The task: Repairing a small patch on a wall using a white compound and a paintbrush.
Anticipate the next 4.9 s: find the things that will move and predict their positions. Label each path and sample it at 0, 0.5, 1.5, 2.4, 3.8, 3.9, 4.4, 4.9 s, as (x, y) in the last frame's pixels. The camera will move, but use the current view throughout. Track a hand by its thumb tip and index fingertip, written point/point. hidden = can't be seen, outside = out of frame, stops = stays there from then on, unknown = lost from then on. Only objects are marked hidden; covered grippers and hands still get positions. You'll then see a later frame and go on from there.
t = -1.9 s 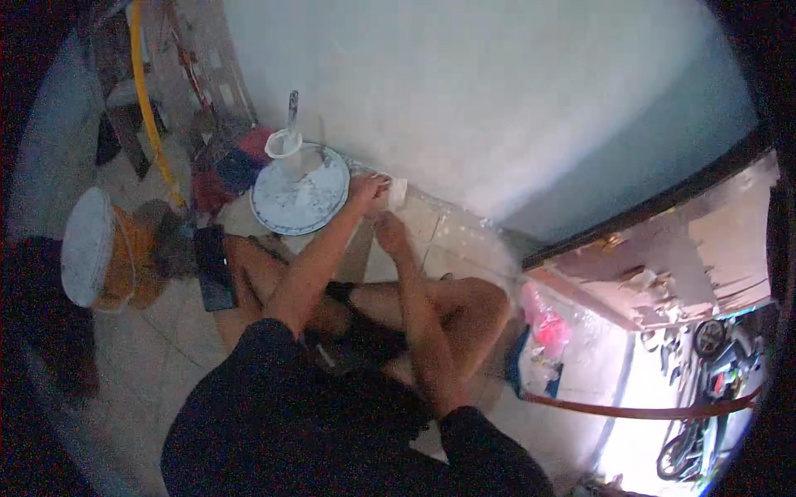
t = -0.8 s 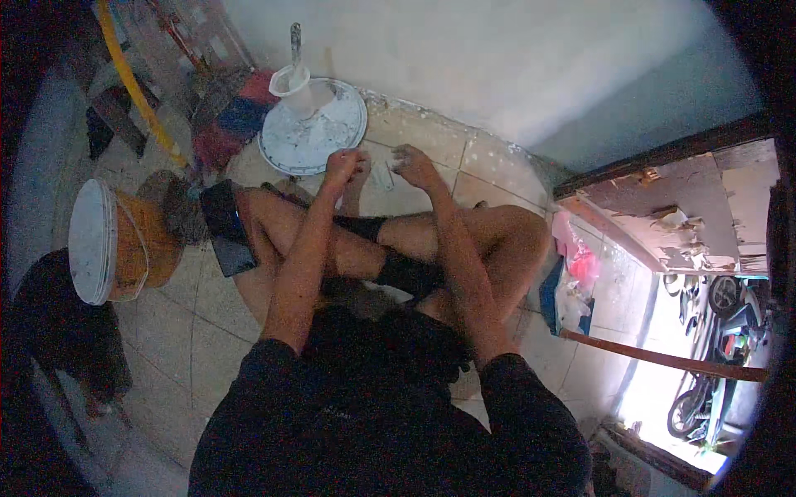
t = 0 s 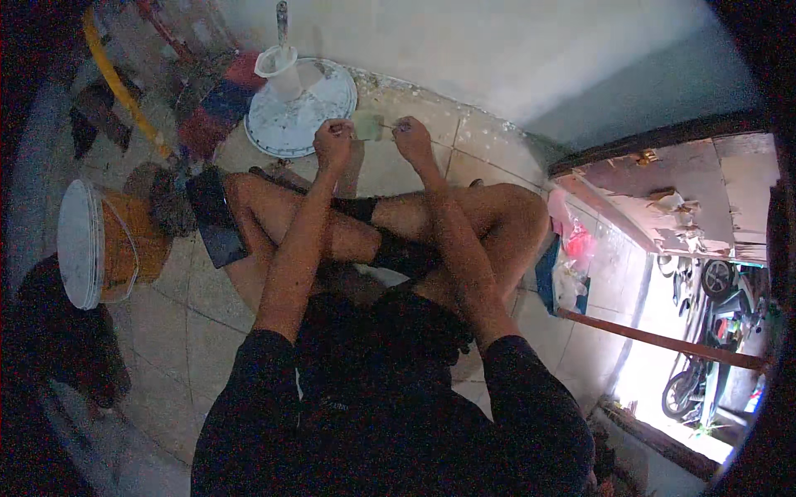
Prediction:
small flat putty scraper: (369, 125) (392, 123) (385, 80) (391, 69) (407, 73) (393, 72) (387, 70) (393, 79)
left hand: (342, 124)/(337, 124) (378, 125)/(375, 118) (372, 134)/(362, 133) (384, 125)/(378, 132) (401, 123)/(395, 128) (385, 125)/(384, 135) (384, 121)/(384, 129) (385, 120)/(388, 136)
right hand: (384, 128)/(390, 123) (394, 122)/(392, 115) (382, 78)/(382, 73) (402, 60)/(395, 62) (413, 64)/(409, 65) (399, 63)/(396, 65) (393, 64)/(391, 66) (398, 68)/(398, 74)

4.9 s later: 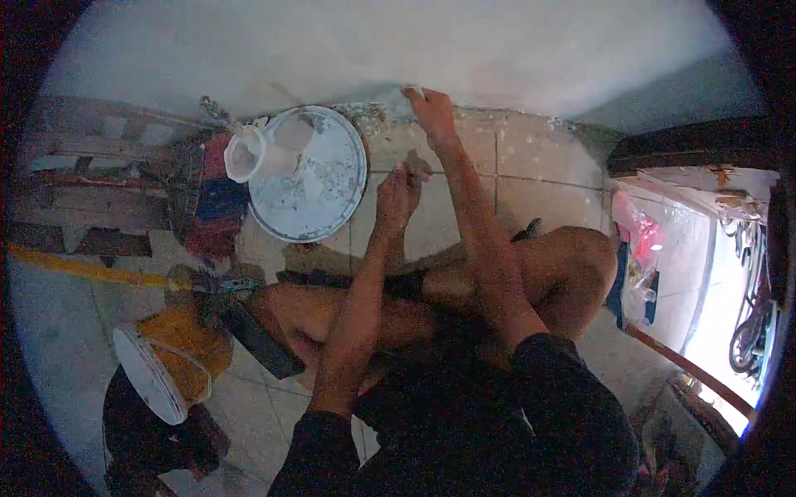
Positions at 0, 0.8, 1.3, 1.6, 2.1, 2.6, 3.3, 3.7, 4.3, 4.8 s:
small flat putty scraper: (402, 102) (414, 92) (392, 86) (420, 80) (440, 89) (415, 101) (375, 84) (386, 93) (353, 66) (367, 72)
left hand: (409, 159)/(420, 170) (427, 161)/(432, 169) (385, 171)/(397, 178) (394, 167)/(404, 171) (421, 162)/(422, 171) (411, 164)/(414, 173) (417, 167)/(420, 172) (419, 159)/(426, 164) (409, 160)/(412, 168) (408, 161)/(415, 166)
right hand: (403, 84)/(406, 87) (421, 80)/(422, 79) (390, 77)/(392, 78) (421, 71)/(420, 74) (438, 72)/(444, 74) (415, 92)/(418, 95) (372, 70)/(375, 74) (384, 72)/(382, 77) (355, 61)/(353, 56) (365, 60)/(363, 56)

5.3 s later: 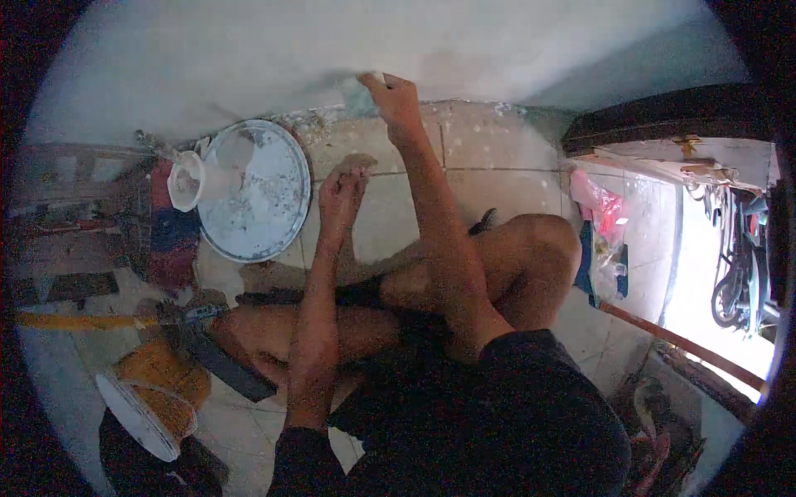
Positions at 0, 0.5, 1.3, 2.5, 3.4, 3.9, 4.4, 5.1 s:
small flat putty scraper: (361, 94) (340, 145) (361, 155) (317, 177) stops
left hand: (351, 165)/(358, 163) (316, 153)/(327, 156) (335, 145)/(347, 157) (297, 164)/(311, 174) (300, 169)/(305, 173) (296, 162)/(303, 161) (304, 160)/(297, 152) (303, 162)/(301, 155)
right hand: (360, 71)/(358, 77) (335, 139)/(352, 138) (356, 154)/(369, 152) (306, 168)/(332, 162) (312, 169)/(327, 161) (317, 168)/(326, 161) (326, 168)/(332, 152) (317, 165)/(327, 153)

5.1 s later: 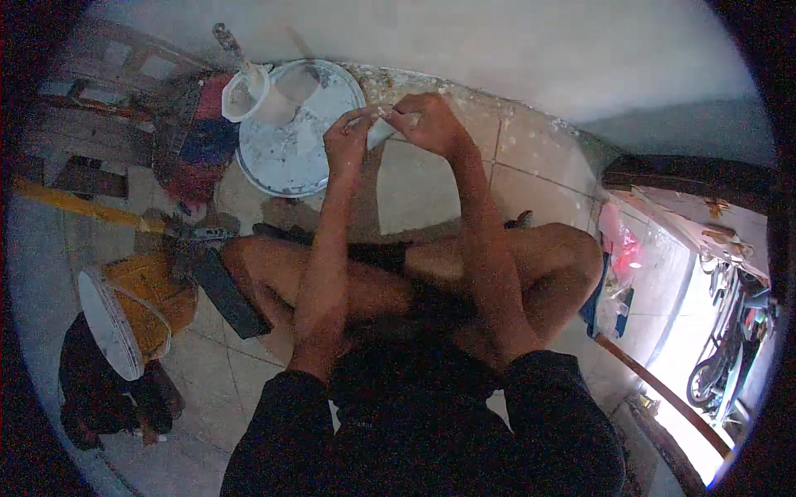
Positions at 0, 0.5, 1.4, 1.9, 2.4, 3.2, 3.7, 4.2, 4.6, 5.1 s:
small flat putty scraper: (379, 128) (395, 110) (475, 44) (474, 67) (460, 64) (400, 46) (422, 52) (429, 55) (433, 52) (451, 57)
left hand: (370, 111)/(369, 106) (379, 104)/(376, 99) (354, 105)/(361, 100) (353, 105)/(362, 100) (350, 106)/(361, 103) (322, 117)/(333, 113) (347, 112)/(356, 109) (378, 106)/(378, 105) (384, 109)/(382, 106) (393, 102)/(389, 98)
right hand: (385, 117)/(396, 110) (401, 97)/(415, 102) (471, 44)/(482, 40) (474, 58)/(473, 58) (456, 52)/(449, 54) (395, 46)/(392, 53) (420, 49)/(421, 54) (434, 47)/(437, 54) (440, 45)/(442, 48) (457, 52)/(457, 61)

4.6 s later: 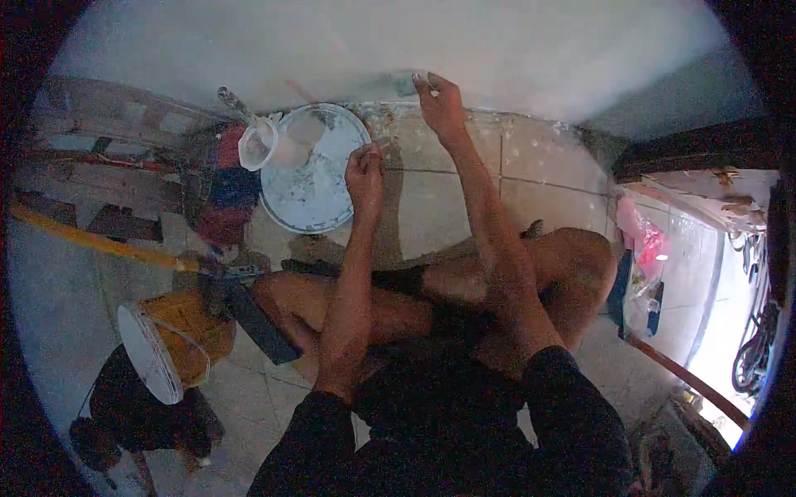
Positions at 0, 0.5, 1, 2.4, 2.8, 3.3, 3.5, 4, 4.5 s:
small flat putty scraper: (409, 83) (428, 84) (408, 83) (442, 85) (411, 122) (325, 190) (304, 186) stops
white plastic cup: (264, 145) (264, 145) (264, 145) (264, 145) (264, 145) (264, 145) (264, 145) (216, 210) (337, 318)
paintbrush: (243, 112) (243, 112) (243, 112) (243, 112) (243, 112) (243, 112) (243, 112) (196, 171) (377, 265)
left hand: (377, 145)/(376, 143) (383, 137)/(381, 134) (370, 146)/(368, 142) (365, 148)/(364, 146) (377, 142)/(376, 136) (326, 178)/(325, 164) (307, 171)/(283, 179) (277, 128)/(241, 129) (378, 186)/(318, 162)
right hand: (417, 74)/(421, 75) (435, 76)/(438, 86) (414, 78)/(415, 86) (446, 74)/(440, 75) (417, 109)/(421, 99) (402, 160)/(403, 150) (410, 150)/(416, 138) (402, 160)/(403, 153) (383, 161)/(401, 137)

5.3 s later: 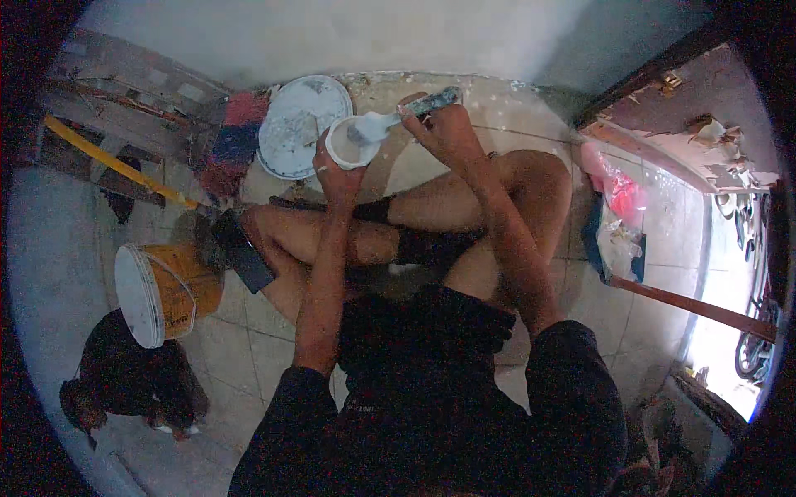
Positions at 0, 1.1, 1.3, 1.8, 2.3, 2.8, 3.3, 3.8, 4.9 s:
white plastic cup: (352, 143) (335, 135) (328, 140) (338, 133) (333, 136) stops
paintbrush: (400, 116) (373, 141) (370, 146) (398, 134) (406, 103) (406, 106) (404, 109) (408, 106) (404, 95)
left hand: (372, 147)/(339, 123) (355, 135)/(320, 117) (345, 137)/(311, 123) (357, 134)/(318, 118) (358, 137)/(315, 120) (358, 137)/(322, 117) (358, 135)/(316, 118) stops
right hand: (403, 113)/(414, 113) (401, 143)/(392, 134) (403, 148)/(393, 140) (437, 144)/(422, 133) (443, 97)/(436, 93) (439, 86)/(440, 91) (435, 94)/(436, 96) (444, 87)/(443, 91) (444, 83)/(439, 86)

